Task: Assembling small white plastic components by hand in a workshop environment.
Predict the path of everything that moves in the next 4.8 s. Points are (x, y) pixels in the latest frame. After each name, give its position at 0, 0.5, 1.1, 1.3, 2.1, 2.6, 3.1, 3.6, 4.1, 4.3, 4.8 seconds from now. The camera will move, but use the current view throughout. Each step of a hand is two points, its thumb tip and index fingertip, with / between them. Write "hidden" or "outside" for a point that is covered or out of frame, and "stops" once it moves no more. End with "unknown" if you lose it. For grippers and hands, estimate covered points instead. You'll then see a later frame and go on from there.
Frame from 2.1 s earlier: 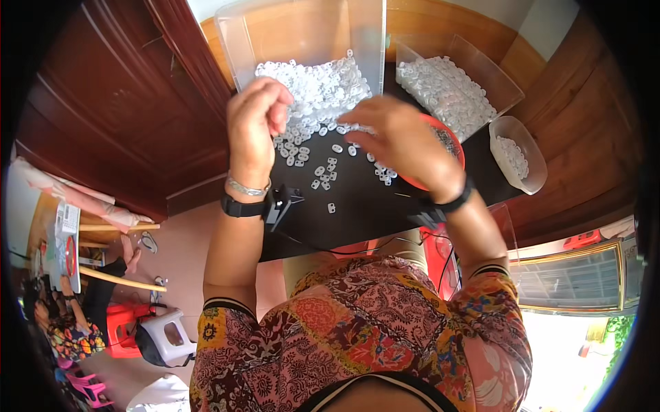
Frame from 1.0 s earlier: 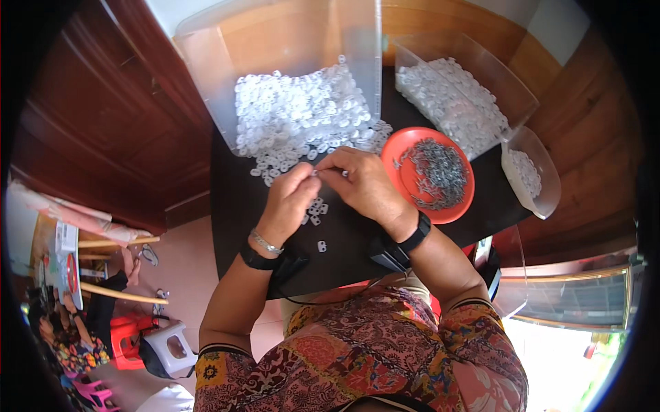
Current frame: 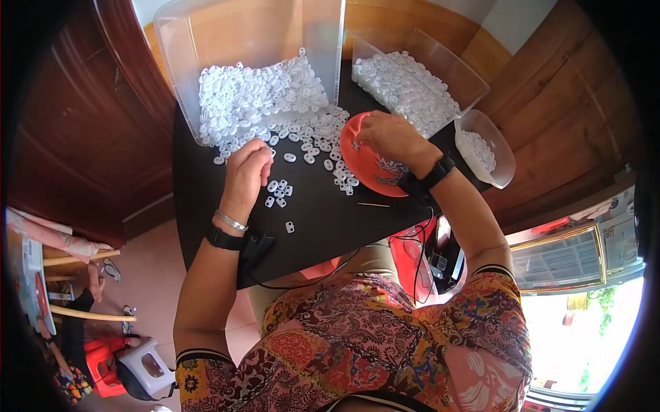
small white two-hole plastic plate: (271, 152) (273, 152) (277, 152) (274, 151) (279, 158) (280, 159) (265, 145) (244, 140) (258, 145) (261, 146) (267, 150)
small metal pin: hidden hidden (288, 129) (282, 140) (278, 153) (278, 155) (267, 141) hidden hidden hidden (268, 145)
white oval plastic piece: hidden hidden hidden hidden hidden hidden hidden (270, 187) (273, 151) (267, 149) (275, 139)
left hand: (268, 149)/(269, 165) (270, 150)/(271, 164) (274, 153)/(275, 165) (271, 151)/(271, 164) (275, 160)/(275, 169) (277, 161)/(275, 171) (261, 148)/(264, 158) (239, 140)/(244, 148) (250, 145)/(257, 156) (253, 147)/(261, 156) (260, 151)/(265, 161)
right hand: (369, 141)/(364, 140) (366, 134)/(366, 130) (294, 124)/(289, 124) (289, 134)/(285, 140) (284, 148)/(283, 153) (287, 154)/(286, 155) (288, 143)/(284, 135) (277, 189)/(275, 184) (275, 149)/(275, 147) (273, 151)/(268, 150) (284, 136)/(281, 145)

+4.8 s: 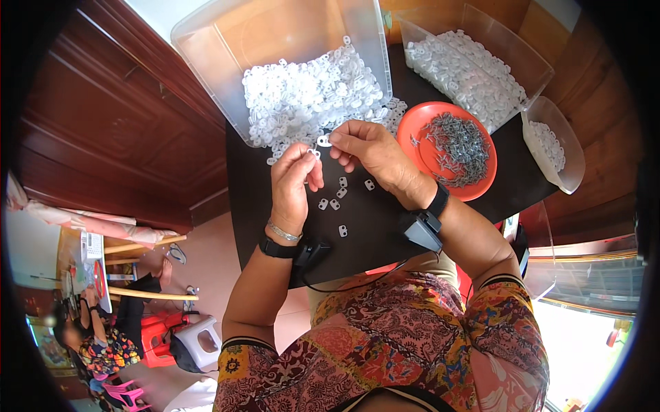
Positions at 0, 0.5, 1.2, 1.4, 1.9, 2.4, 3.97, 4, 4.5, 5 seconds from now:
right hand: (332, 137)/(331, 145) (332, 136)/(330, 145) (332, 138)/(331, 148) (332, 139)/(331, 148) (333, 138)/(332, 148) (333, 144)/(333, 140) (336, 134)/(331, 128) (341, 131)/(334, 127) (334, 143)/(328, 140) (332, 147)/(327, 143)

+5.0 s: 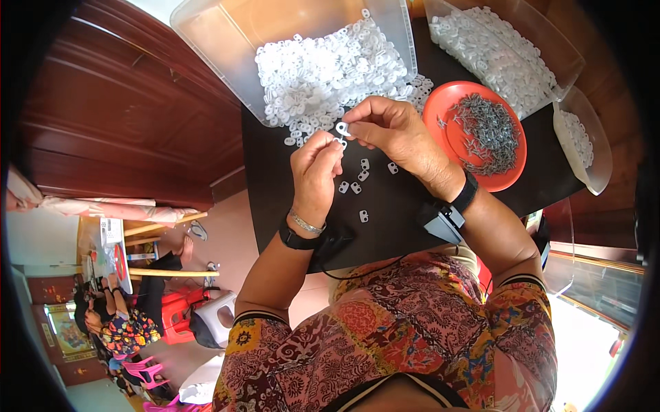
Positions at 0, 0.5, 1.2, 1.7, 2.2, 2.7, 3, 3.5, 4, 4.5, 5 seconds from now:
small white two-hole plastic plate: (340, 143) (336, 142) (333, 147) (336, 151) (340, 150) (331, 157) (335, 149) (341, 146) (342, 149) hidden hidden
white oval plastic piece: (343, 129) (337, 133) (334, 138) (336, 145) (341, 146) (332, 154) (335, 142) (341, 143) (342, 147) hidden hidden
left hand: (337, 143)/(338, 156) (334, 138)/(339, 150) (321, 132)/(334, 146) (319, 142)/(333, 154) (321, 144)/(338, 152) (317, 149)/(329, 157) (316, 138)/(334, 138) (325, 139)/(339, 144) (323, 138)/(337, 156) (312, 131)/(322, 148) (326, 124)/(332, 144)
right hand: (353, 129)/(347, 124) (348, 145)/(341, 132) (341, 158)/(331, 137) (340, 162)/(334, 140) (342, 161)/(336, 141) (335, 168)/(334, 155) (333, 165)/(326, 141) (335, 160)/(340, 146) (339, 158)/(338, 147) outside (452, 113)/(455, 107)

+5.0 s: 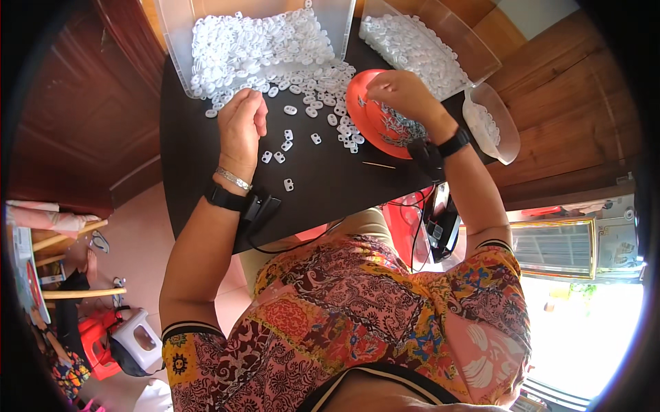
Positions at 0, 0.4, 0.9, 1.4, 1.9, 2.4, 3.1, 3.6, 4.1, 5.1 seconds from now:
white oval plastic piece: (290, 109) (290, 109) (290, 109) (285, 109) (260, 87) (268, 89) hidden hidden hidden hidden
small white two-hole plastic plate: (288, 135) (288, 135) (288, 135) (288, 135) (288, 135) (288, 135) (291, 134) (274, 93) (268, 101) (269, 98)
left hand: (258, 92)/(261, 112) (256, 91)/(261, 113) (243, 88)/(250, 107) (249, 88)/(256, 103) (263, 92)/(267, 97) (256, 93)/(261, 102) (245, 95)/(251, 101) (254, 99)/(264, 111) (255, 102)/(265, 107) (256, 96)/(260, 107)
right hand: (371, 95)/(373, 92) (372, 93)/(376, 89) (372, 92)/(373, 87) (289, 106)/(291, 99) (272, 90)/(268, 86) (272, 105)/(263, 91) (291, 135)/(281, 129) (279, 95)/(273, 88) (272, 105)/(269, 100) (326, 61)/(327, 55)

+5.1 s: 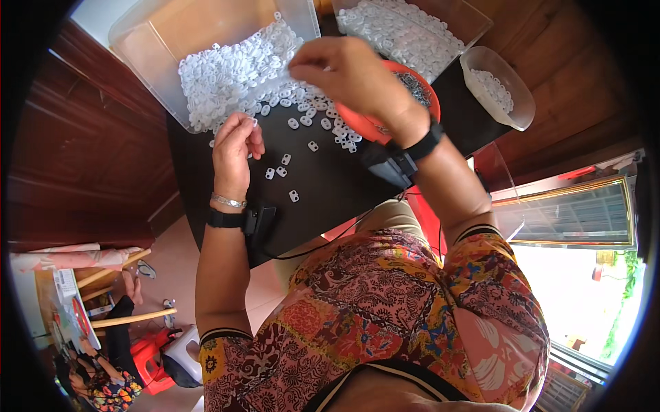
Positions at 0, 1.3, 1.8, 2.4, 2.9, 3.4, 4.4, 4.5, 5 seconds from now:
small white two-hole plastic plate: (254, 122) (262, 123) (261, 121) (267, 125) (270, 127) (245, 120) (256, 123) (261, 124) (262, 124)
white oval plastic piece: (293, 124) (293, 124) (293, 124) (293, 124) (293, 124) (293, 124) (273, 107) (273, 107) (269, 112)
left hand: (247, 120)/(254, 129) (260, 122)/(264, 134) (262, 122)/(264, 132) (268, 128)/(270, 135) (270, 127)/(272, 138) (245, 120)/(250, 125) (253, 121)/(259, 133) (259, 124)/(263, 136) (259, 124)/(263, 136)
right hand: (297, 72)/(298, 65) (327, 72)/(320, 68) (269, 103)/(275, 116) (269, 113)/(280, 124) (269, 120)/(279, 124) (280, 91)/(285, 91) (275, 103)/(272, 102) (275, 102)/(271, 102) (272, 109)/(267, 108)

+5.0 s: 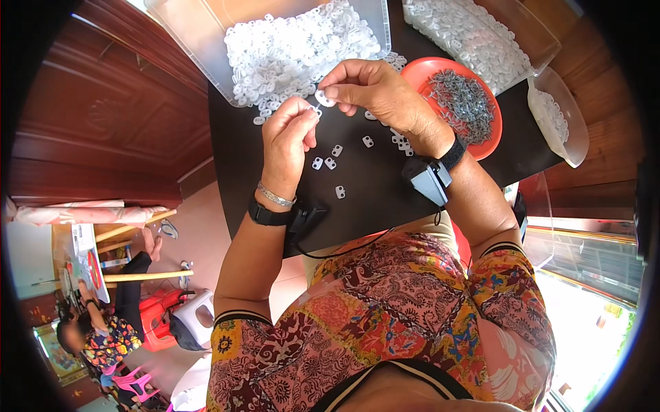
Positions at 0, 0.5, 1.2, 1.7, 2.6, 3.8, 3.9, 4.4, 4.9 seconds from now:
white oval plastic piece: (325, 98) (326, 100) (316, 101) (316, 105) (312, 105) hidden hidden hidden hidden
left hand: (312, 110)/(315, 123) (313, 111)/(315, 125) (311, 112)/(318, 122) (304, 106)/(315, 114) (299, 102)/(312, 113) (289, 113)/(305, 130) (290, 109)/(305, 124) (283, 100)/(296, 120) (287, 92)/(299, 110)
right hand: (328, 95)/(323, 92) (330, 95)/(323, 95) (322, 112)/(312, 99) (323, 123)/(311, 101) (314, 126)/(308, 101) (309, 129)/(309, 119) (310, 127)/(312, 116) outside (428, 64)/(426, 57)

